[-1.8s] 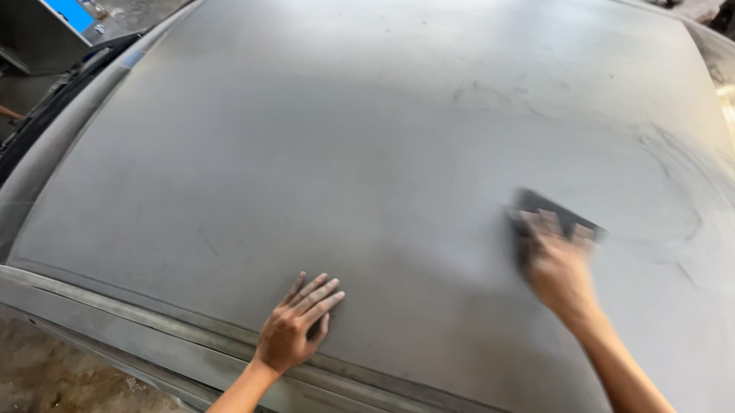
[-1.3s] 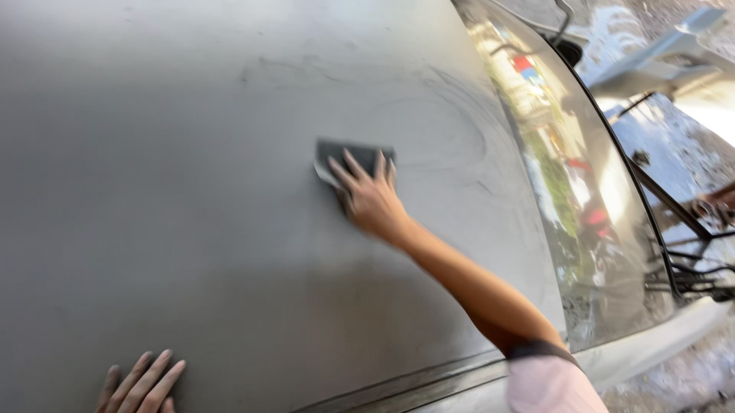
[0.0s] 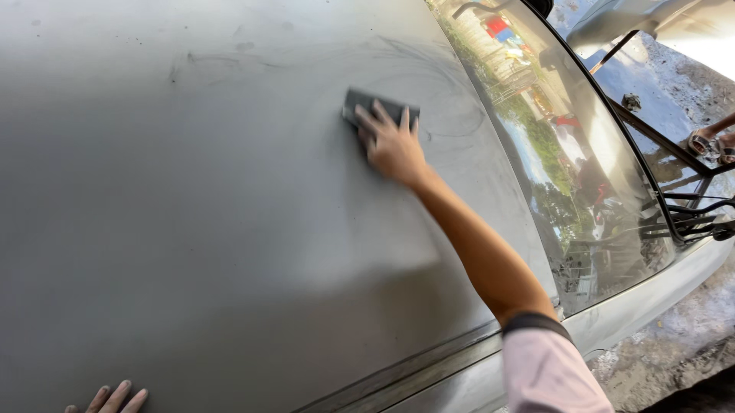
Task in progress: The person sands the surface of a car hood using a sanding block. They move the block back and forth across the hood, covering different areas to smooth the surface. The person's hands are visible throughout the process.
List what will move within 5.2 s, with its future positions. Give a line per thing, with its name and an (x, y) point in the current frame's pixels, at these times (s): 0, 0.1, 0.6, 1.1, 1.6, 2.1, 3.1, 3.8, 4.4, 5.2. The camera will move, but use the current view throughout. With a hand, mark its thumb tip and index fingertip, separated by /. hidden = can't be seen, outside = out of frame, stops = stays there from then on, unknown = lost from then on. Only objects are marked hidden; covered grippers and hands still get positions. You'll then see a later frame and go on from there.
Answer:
dark gray folded sandpaper: (380, 114) (423, 81) (460, 138) (471, 222) (433, 280) (513, 241) (401, 244) (421, 165) (441, 150) (412, 144)
left hand: (161, 390)/(152, 361) (161, 386)/(151, 357) (134, 389)/(137, 364) (262, 408)/(263, 367) (316, 401)/(345, 370) (332, 389)/(351, 361) (341, 391)/(356, 358) (339, 388)/(351, 359) (345, 398)/(354, 367) (344, 400)/(354, 370)
right hand: (392, 138)/(385, 115) (408, 100)/(406, 82) (431, 150)/(437, 124) (458, 239)/(448, 202) (432, 309)/(430, 274) (476, 262)/(479, 235) (410, 278)/(383, 240) (412, 178)/(410, 155) (416, 149)/(419, 128) (392, 175)/(397, 154)

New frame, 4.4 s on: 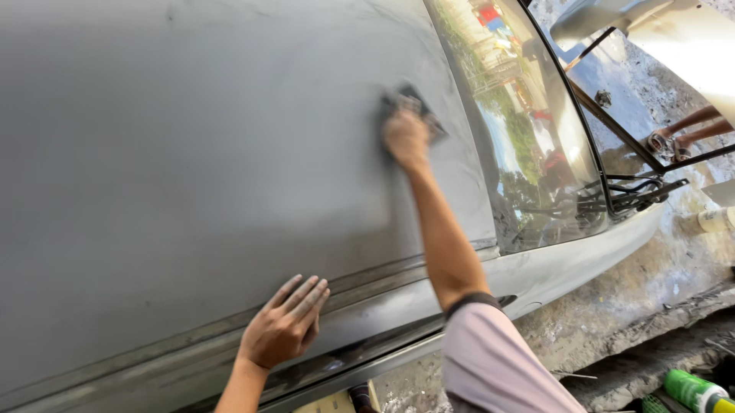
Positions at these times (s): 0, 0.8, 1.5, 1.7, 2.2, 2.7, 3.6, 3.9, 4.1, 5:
dark gray folded sandpaper: (412, 115) (389, 110) (409, 97) (364, 139) (409, 91) (399, 123) (349, 94) (355, 134) (400, 64) (381, 51)
left hand: (314, 312)/(323, 289) (313, 315)/(323, 291) (311, 316)/(321, 295) (314, 318)/(324, 297) (310, 319)/(320, 298) (307, 318)/(319, 300) (302, 321)/(314, 302) (316, 320)/(323, 305) (310, 319)/(317, 306) (316, 323)/(323, 311)
right hand: (390, 111)/(394, 93) (369, 137)/(375, 119) (387, 120)/(392, 98) (365, 144)/(366, 118) (387, 115)/(390, 101) (389, 129)/(393, 104) (359, 121)/(350, 98) (348, 148)/(343, 119) (379, 84)/(380, 96) (370, 75)/(372, 66)

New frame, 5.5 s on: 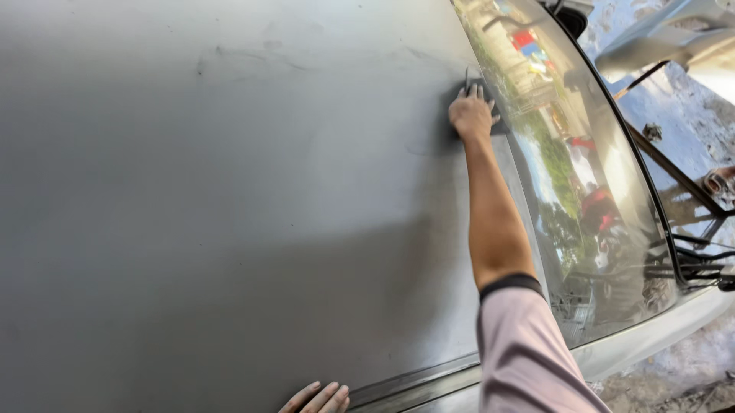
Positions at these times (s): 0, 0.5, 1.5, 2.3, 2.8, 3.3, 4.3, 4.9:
dark gray folded sandpaper: (479, 108) (450, 116) (443, 165) (403, 268) (502, 257) (443, 304) (604, 261) (525, 278)
left hand: (336, 405)/(344, 393) (337, 400)/(346, 387) (323, 395)/(338, 375) (320, 390)/(340, 366) (320, 390)/(337, 367) (319, 398)/(337, 373) (330, 397)/(346, 375) (335, 391)/(348, 368)
right hand: (441, 93)/(451, 84) (442, 97)/(449, 90) (433, 168)/(445, 149) (399, 295)/(403, 258) (451, 260)/(463, 234) (445, 305)/(454, 274) (575, 274)/(584, 256) (489, 299)/(486, 271)

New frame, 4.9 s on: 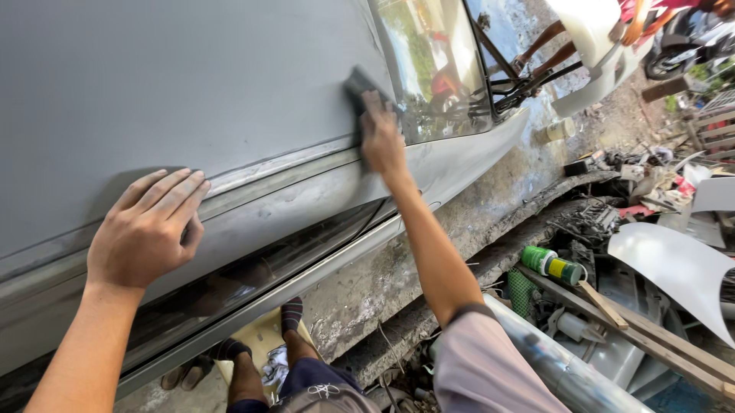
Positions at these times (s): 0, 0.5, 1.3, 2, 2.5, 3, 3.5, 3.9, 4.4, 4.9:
dark gray folded sandpaper: (372, 98) (284, 117) (367, 99) (307, 108) (333, 65) (320, 69) (333, 42) (343, 38) (285, 49) (325, 41)
left hand: (192, 206)/(202, 184) (171, 211)/(188, 190) (159, 219)/(180, 192) (155, 222)/(175, 196) (160, 222)/(177, 197) (165, 227)/(181, 201) (169, 228)/(184, 201) stops
right hand: (344, 125)/(338, 97) (321, 140)/(304, 111) (343, 127)/(353, 104) (312, 108)/(322, 86) (308, 67)/(326, 58) (296, 57)/(319, 43) (306, 43)/(327, 35) (309, 40)/(335, 35) (280, 53)/(298, 37) (292, 44)/(308, 26)

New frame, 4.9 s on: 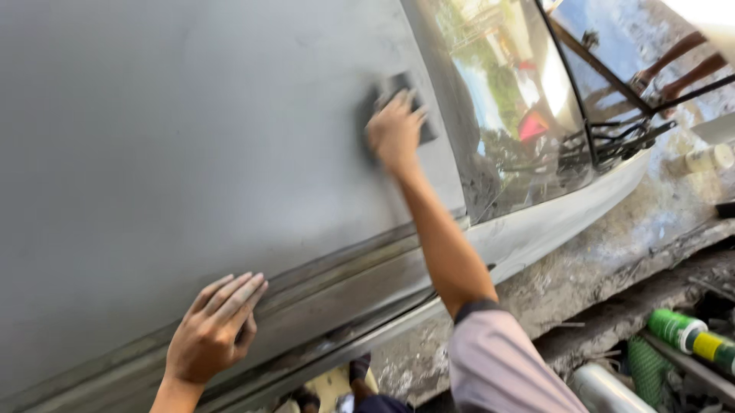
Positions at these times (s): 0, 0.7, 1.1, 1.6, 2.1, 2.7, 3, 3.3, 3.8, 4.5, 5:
dark gray folded sandpaper: (404, 109) (375, 78) (346, 93) (396, 56) (366, 87) (280, 165) (269, 193) (284, 181) (292, 172) (325, 162) (382, 137)
left hand: (247, 307)/(262, 283) (247, 310)/(261, 285) (248, 311)/(262, 286) (244, 307)/(258, 285) (244, 307)/(259, 283) (246, 302)/(258, 274) (262, 280)/(265, 252) (290, 225)/(302, 170) (293, 210)/(332, 182) (303, 192)/(349, 180) (366, 140)/(403, 143)
right hand: (372, 115)/(388, 97) (350, 76)/(372, 63) (342, 81)/(362, 62) (355, 71)/(379, 60) (346, 79)/(369, 66) (262, 199)/(277, 159) (243, 223)/(253, 176) (315, 173)/(294, 144) (433, 171)/(438, 147) (424, 202)/(444, 176) (421, 219)/(442, 189)

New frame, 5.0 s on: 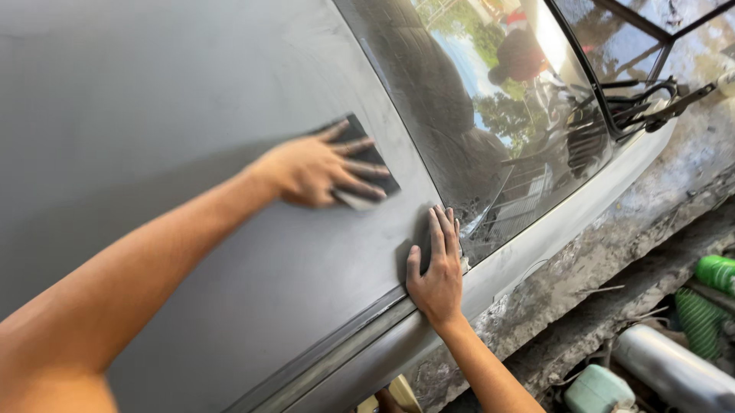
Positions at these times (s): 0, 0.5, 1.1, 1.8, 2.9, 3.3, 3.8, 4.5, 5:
dark gray folded sandpaper: (354, 163) (281, 8) (311, 58) (337, 82) outside (281, 25) (343, 116) (330, 106) (301, 28)
left hand: (336, 170)/(379, 165) (303, 76)/(343, 51) (286, 70)/(342, 63) (301, 77)/(346, 73) (296, 28)/(316, 10) (276, 54)/(319, 51) (307, 81)/(341, 80) (273, 62)/(308, 67) (288, 73)/(331, 77)

